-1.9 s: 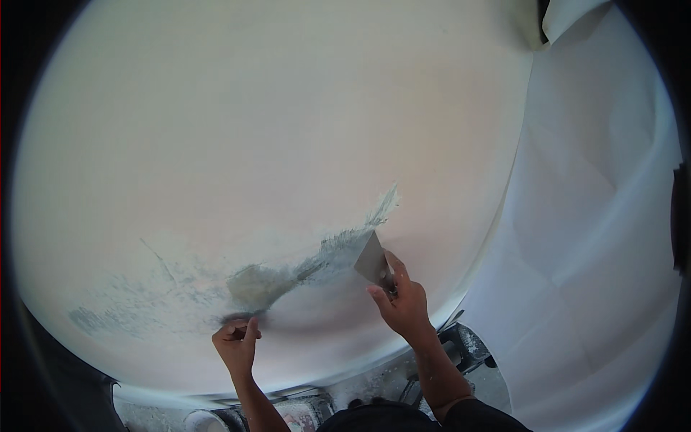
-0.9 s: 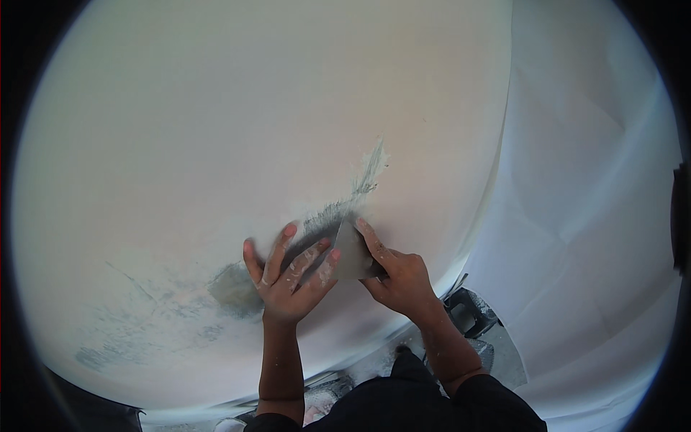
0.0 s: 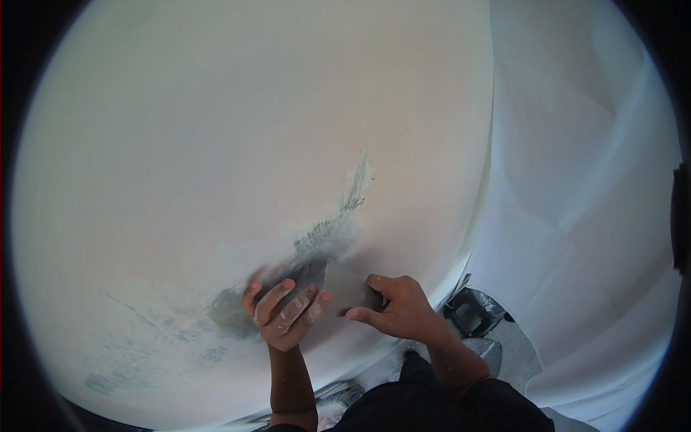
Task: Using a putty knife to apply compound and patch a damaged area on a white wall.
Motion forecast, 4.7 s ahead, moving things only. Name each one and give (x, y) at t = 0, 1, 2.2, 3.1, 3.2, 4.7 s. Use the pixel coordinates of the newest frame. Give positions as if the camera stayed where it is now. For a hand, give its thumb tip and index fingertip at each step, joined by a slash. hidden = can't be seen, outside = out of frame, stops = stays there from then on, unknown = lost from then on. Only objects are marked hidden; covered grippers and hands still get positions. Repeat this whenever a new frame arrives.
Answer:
metal putty knife: (349, 291) (362, 237) (366, 232) (368, 235) (368, 240) (370, 241)
left hand: (323, 296)/(327, 303) (315, 285)/(317, 297) stops
right hand: (347, 316)/(372, 296) (363, 231)/(380, 254) (371, 222)/(391, 248) (376, 221)/(397, 249) (377, 219)/(397, 247) (374, 227)/(390, 248)

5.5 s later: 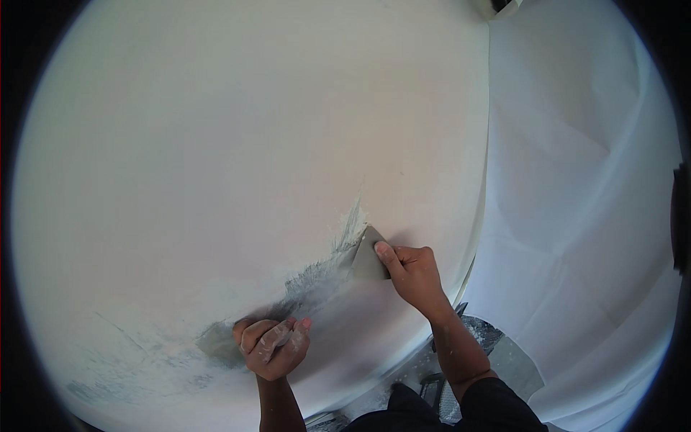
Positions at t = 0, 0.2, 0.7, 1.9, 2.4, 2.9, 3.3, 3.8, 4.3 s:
metal putty knife: (371, 257) (362, 266) (369, 254) (368, 254) (352, 279) (360, 269) (353, 278) (363, 260) (361, 265)

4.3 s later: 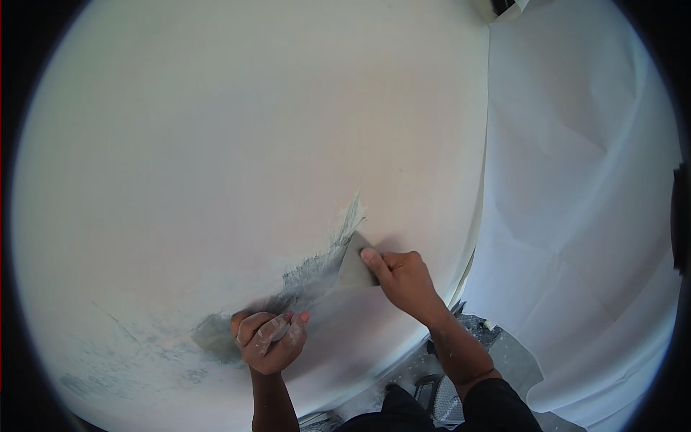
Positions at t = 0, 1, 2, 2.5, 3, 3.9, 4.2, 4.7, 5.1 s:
metal putty knife: (358, 264) (359, 268) (356, 269) (355, 268) (350, 267) (346, 249) (345, 244) (349, 243) (349, 254)
right hand: (367, 252)/(381, 280) (365, 254)/(378, 281) (361, 253)/(382, 275) (358, 253)/(379, 274) (355, 251)/(368, 280) (357, 237)/(358, 280) (355, 235)/(358, 279) (362, 230)/(365, 279) (360, 234)/(359, 276)

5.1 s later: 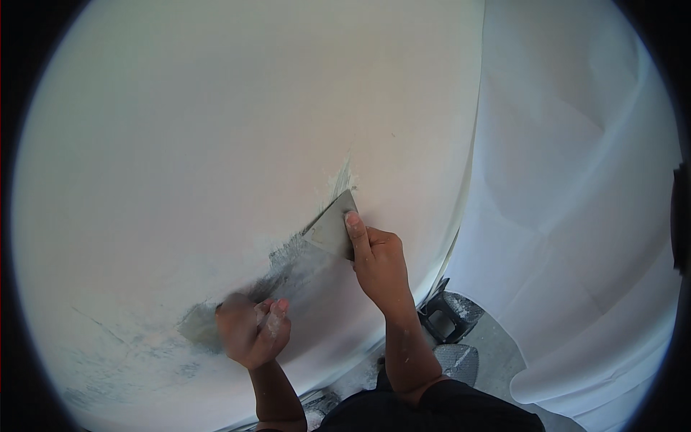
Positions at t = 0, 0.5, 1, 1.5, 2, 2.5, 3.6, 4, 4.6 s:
metal putty knife: (337, 228) (339, 230) (338, 223) (338, 225) (342, 213) (340, 211) (341, 215) (346, 204) (343, 217)
left hand: (280, 297)/(284, 309) (277, 298)/(280, 312) (273, 298)/(279, 309) (274, 298)/(280, 309) (276, 297)/(281, 310) (270, 298)/(279, 307) (267, 299)/(281, 304) (268, 299)/(283, 302) (265, 318)/(275, 326)
right hand: (349, 206)/(349, 252) (351, 207)/(355, 256) (352, 207)/(355, 255) (352, 207)/(357, 254) (357, 197)/(360, 246) (355, 196)/(357, 244) (354, 195)/(360, 246) (361, 193)/(368, 243) (356, 211)/(359, 257)

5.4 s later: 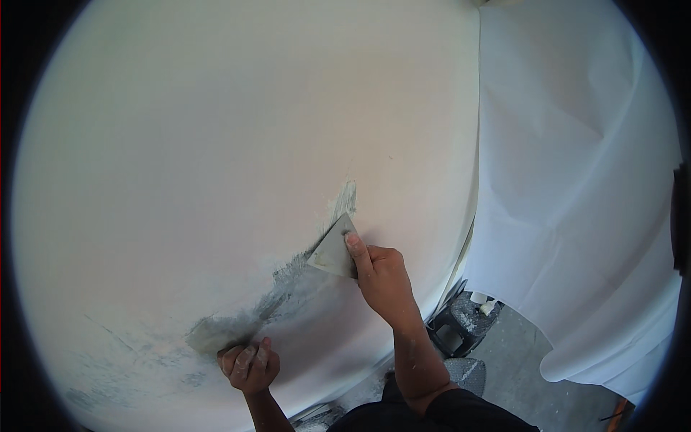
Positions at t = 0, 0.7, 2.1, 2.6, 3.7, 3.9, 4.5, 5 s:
metal putty knife: (338, 251) (340, 263) (343, 281) (345, 304) (335, 274) (337, 285) (338, 270) (339, 289)
right hand: (350, 240)/(357, 282) (352, 245)/(360, 287) (351, 272)/(356, 297) (358, 299)/(362, 318) (351, 269)/(348, 297) (349, 275)/(350, 304) (352, 264)/(350, 294) (352, 276)/(352, 306)

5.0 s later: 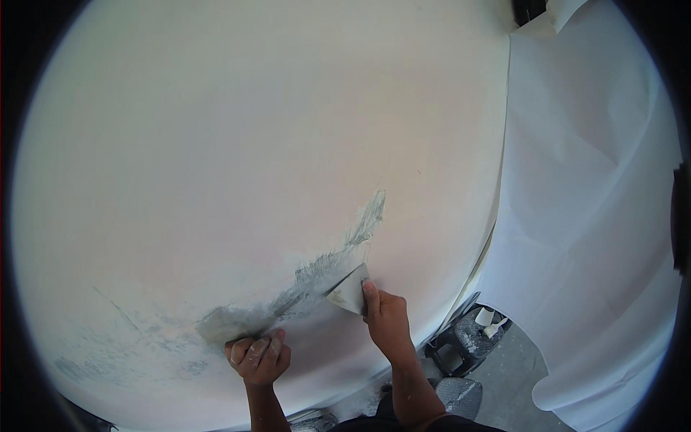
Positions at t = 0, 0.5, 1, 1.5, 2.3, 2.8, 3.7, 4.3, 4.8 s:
metal putty knife: (353, 293) (352, 301) (355, 295) (355, 285) (355, 292) (359, 277) (348, 291) (351, 288) (354, 282)
right hand: (367, 281)/(363, 310) (367, 282)/(364, 309) (369, 281)/(365, 308) (368, 278)/(364, 308) (370, 277)/(367, 308) (374, 265)/(368, 300) (362, 284)/(360, 301) (365, 282)/(361, 303) (369, 273)/(367, 303)

